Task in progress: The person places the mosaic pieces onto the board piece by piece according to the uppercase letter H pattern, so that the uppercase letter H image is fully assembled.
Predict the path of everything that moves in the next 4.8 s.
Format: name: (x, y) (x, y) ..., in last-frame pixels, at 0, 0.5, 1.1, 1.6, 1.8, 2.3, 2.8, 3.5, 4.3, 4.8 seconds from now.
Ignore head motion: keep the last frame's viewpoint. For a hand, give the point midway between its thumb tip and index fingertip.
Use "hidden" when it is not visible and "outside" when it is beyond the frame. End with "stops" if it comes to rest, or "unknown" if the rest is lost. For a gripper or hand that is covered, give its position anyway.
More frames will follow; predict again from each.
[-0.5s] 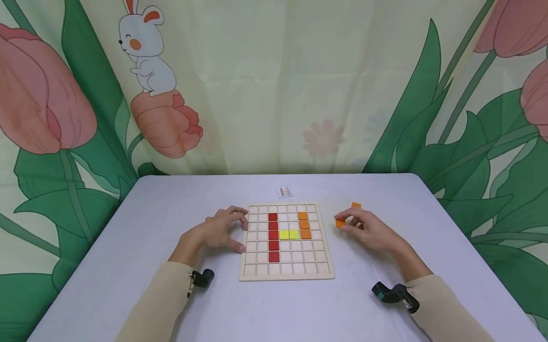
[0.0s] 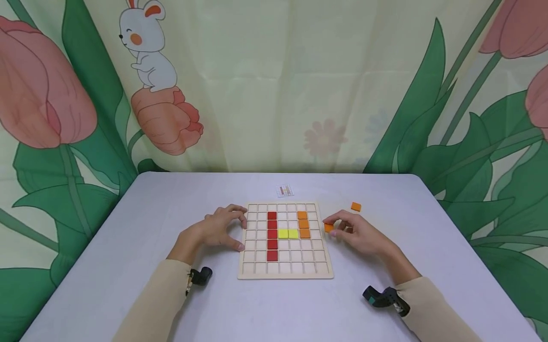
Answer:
orange square mosaic tile: (329, 228) (315, 234) (306, 240) (305, 244) stops
right hand: (330, 230) (317, 237) (306, 242) (306, 245) (303, 242) (295, 239) (304, 224) (305, 243) (318, 232) (309, 237)

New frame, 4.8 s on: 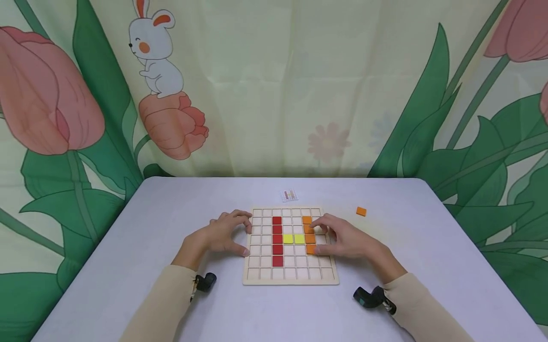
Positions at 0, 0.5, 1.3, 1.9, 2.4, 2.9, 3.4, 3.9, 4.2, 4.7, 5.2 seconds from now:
orange square mosaic tile: (361, 211) (361, 211) (361, 211) (361, 211) (360, 210) (359, 214) (358, 221) (345, 231) (337, 234) (323, 247) (313, 257)
right hand: (315, 241) (325, 229) (355, 212) (360, 209) (361, 210) (361, 214) (360, 223) (347, 233) (337, 236) (325, 249) (313, 259)

